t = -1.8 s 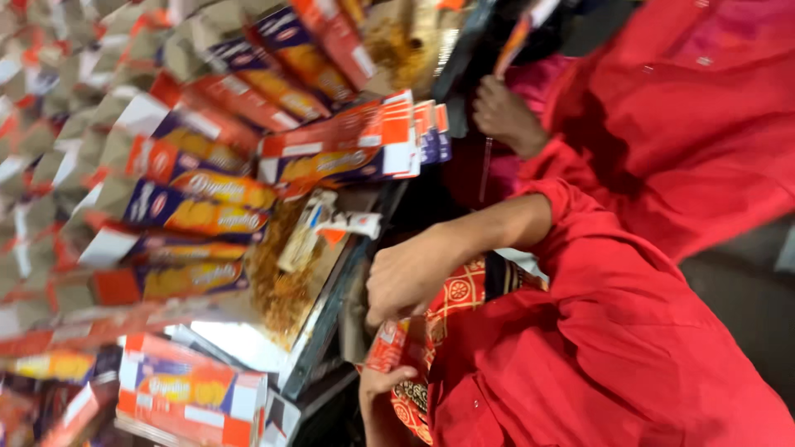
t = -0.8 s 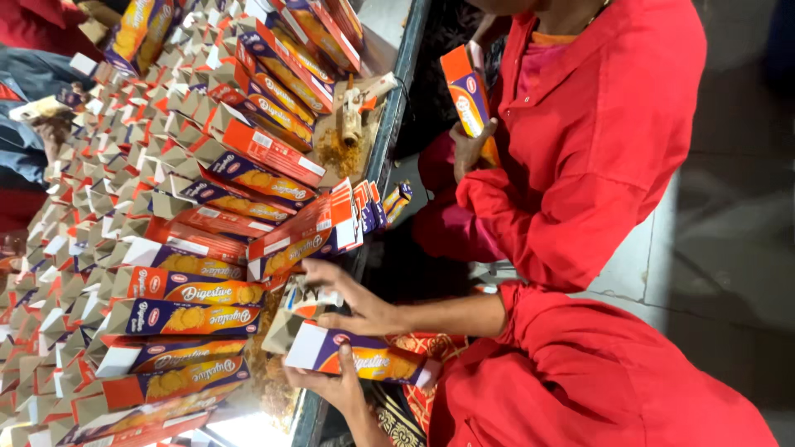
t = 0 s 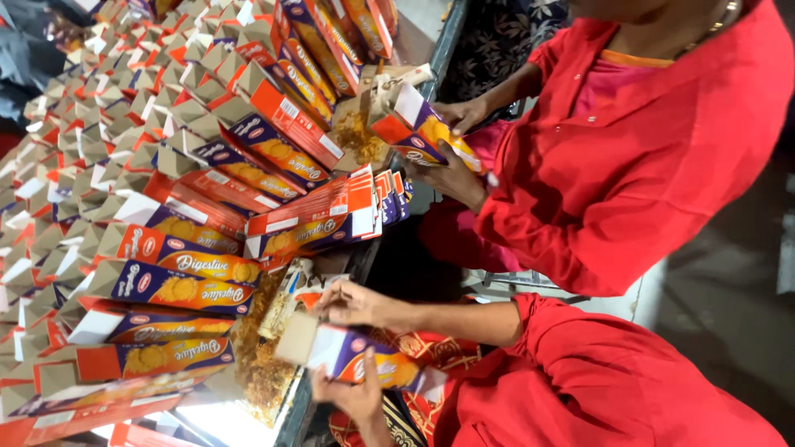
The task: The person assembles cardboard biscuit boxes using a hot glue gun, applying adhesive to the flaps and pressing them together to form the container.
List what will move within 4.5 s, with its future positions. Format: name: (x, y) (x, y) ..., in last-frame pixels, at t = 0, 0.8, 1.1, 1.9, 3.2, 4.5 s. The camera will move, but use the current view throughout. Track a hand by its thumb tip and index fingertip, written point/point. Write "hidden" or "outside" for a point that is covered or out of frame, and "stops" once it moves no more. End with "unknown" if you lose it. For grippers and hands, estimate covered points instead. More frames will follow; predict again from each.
white hot glue gun with blue label: (288, 298) (308, 328) (301, 332) (331, 329) (312, 282) (312, 282)
Digestive biscuit box: (363, 360) (353, 423) (335, 408) (321, 396) (329, 402) hidden
left hand: (367, 354)/(321, 369) (346, 408)/(306, 435) (335, 395)/(302, 429) (327, 379)/(285, 407) (328, 385)/(293, 400) outside
right hand: (335, 319)/(327, 300) (315, 303)/(311, 319) (300, 330)/(292, 341) (340, 362)/(332, 358) (319, 377)/(277, 363) (263, 200)/(240, 165)

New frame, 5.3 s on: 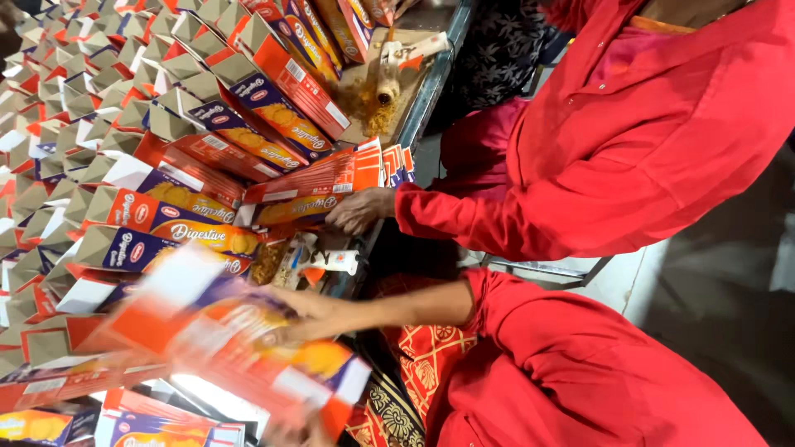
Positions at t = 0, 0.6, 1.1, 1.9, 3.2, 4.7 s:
white hot glue gun with blue label: (311, 261) (311, 261) (311, 261) (311, 261) (311, 261) (330, 314)
Digestive biscuit box: (242, 341) (306, 372) (310, 380) (360, 383) (266, 417) outside
left hand: (309, 393)/(262, 390) (327, 396)/(299, 381) (334, 399)/(313, 387) (362, 381)/(340, 369) (351, 344)/(298, 367) (316, 375)/(275, 413)
right hand: (273, 342)/(250, 304) (285, 335)/(255, 308) (290, 313)/(275, 315) (371, 353)/(364, 340) (308, 338)/(296, 321) (332, 359)/(322, 353)

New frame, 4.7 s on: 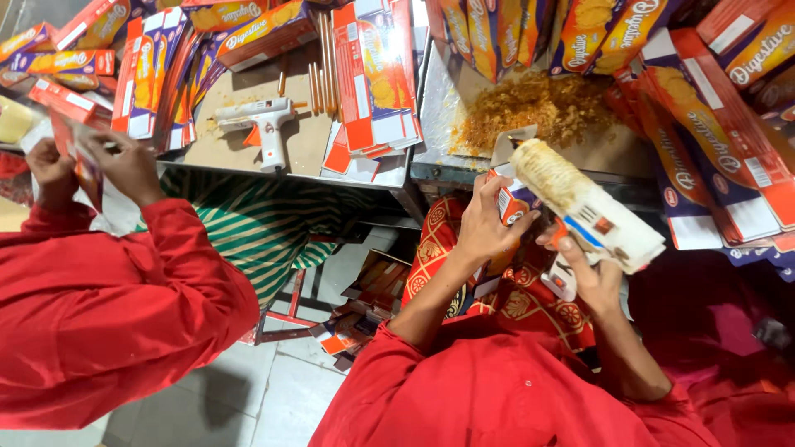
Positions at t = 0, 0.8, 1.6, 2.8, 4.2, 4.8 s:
white hot glue gun with blue label: (584, 211) (607, 201) (602, 142) (602, 142) (568, 128) (561, 156)
left hand: (535, 213)/(502, 177) (534, 216)/(500, 179) (521, 220)/(506, 190) (521, 232)/(526, 216) (594, 176)/(589, 183) (564, 193)/(565, 196)
right hand: (565, 238)/(564, 221) (583, 221)/(580, 216) (555, 211)/(570, 156) (710, 208)/(765, 181) (763, 129)/(774, 116) outside

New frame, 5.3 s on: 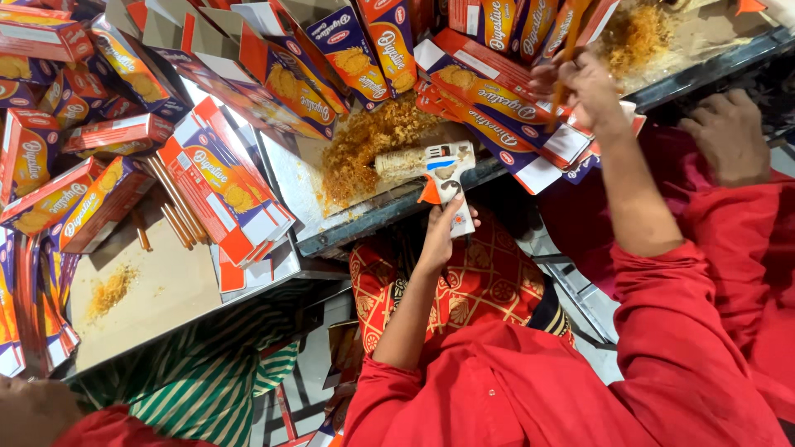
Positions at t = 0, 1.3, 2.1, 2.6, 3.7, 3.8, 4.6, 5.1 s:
white hot glue gun with blue label: (435, 169) (435, 173) (428, 183) (436, 176) (425, 176) (430, 172) (468, 140) (454, 127)
Digestive biscuit box: hidden hidden hidden hidden (581, 102) (581, 102) (581, 102) (597, 41)
long amber glue stick: (565, 65) (505, 194) (506, 174) (546, 161) (514, 167) (499, 159) (586, 130) (559, 120)
left hand: (457, 198)/(463, 199) (450, 212)/(463, 209) (441, 220)/(452, 219) (442, 218)/(453, 217) (461, 205)/(470, 214) (468, 196)/(479, 206) (485, 179)/(480, 180) (479, 186)/(463, 178)
right hand: (565, 62)/(558, 61) (542, 231)/(543, 208) (541, 178)/(527, 162) (591, 167)/(591, 156) (572, 181)/(576, 167) (569, 174)/(574, 155) (518, 164)/(515, 137) (550, 113)/(522, 46)

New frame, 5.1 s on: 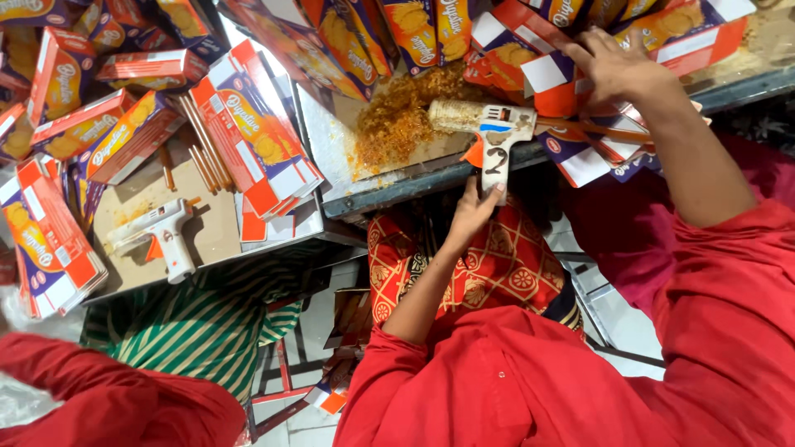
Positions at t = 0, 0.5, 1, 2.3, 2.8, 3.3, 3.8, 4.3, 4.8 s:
white hot glue gun with blue label: (488, 127) (478, 155) stops
Digestive biscuit box: (646, 47) (547, 94) (406, 193) (412, 224) (395, 230) (423, 260) (418, 259) (415, 253) (411, 252)
long amber glue stick: (602, 132) (573, 129) stops
left hand: (499, 186)/(483, 176) (486, 170)/(473, 163) (436, 219)/(397, 178) (423, 296)/(393, 270) (428, 242)/(373, 216) (442, 280)/(382, 221) (446, 267)/(412, 242) (448, 262)/(403, 242) (447, 262)/(402, 240)
right hand: (583, 118)/(564, 45) (535, 148)/(520, 143) (468, 256)/(430, 259) (450, 203)/(443, 177) (437, 235)/(442, 175) (452, 237)/(425, 180) (444, 259)/(430, 216) (426, 236)/(435, 199) (413, 203)/(408, 186)

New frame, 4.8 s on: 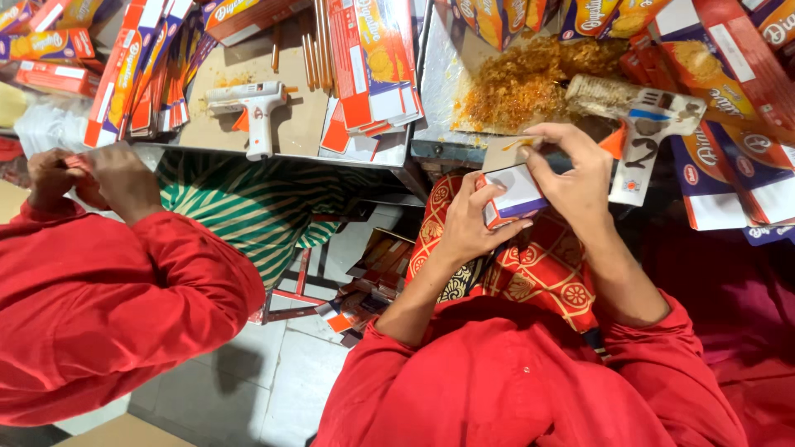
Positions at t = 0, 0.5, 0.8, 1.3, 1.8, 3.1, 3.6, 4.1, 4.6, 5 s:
white hot glue gun with blue label: (642, 115) (642, 115) (642, 115) (642, 115) (643, 133) (638, 134) (562, 211) (560, 207) (565, 205) (572, 200)
Digestive biscuit box: (512, 196) (511, 196) (513, 202) (513, 203) (484, 187) (476, 173) (489, 187) (493, 193) (495, 190) (494, 187)
long amber glue stick: (752, 125) (752, 125) (752, 125) (752, 125) hidden (713, 178) (698, 322) (701, 319) (710, 304) (715, 278)
left hand: (529, 224)/(498, 184) (527, 225)/(494, 183) (528, 235)/(501, 191) (528, 237)/(501, 192) (508, 218)/(467, 177) (498, 197)/(457, 161) (516, 208)/(479, 172) stops
right hand: (525, 150)/(530, 129) (531, 148)/(527, 129) (534, 140)/(521, 125) (521, 152)/(519, 133) (643, 161)/(680, 140) (589, 168)/(600, 135) (544, 236)/(541, 209) (540, 234)/(536, 218) (549, 232)/(545, 229) (558, 229)/(555, 222)

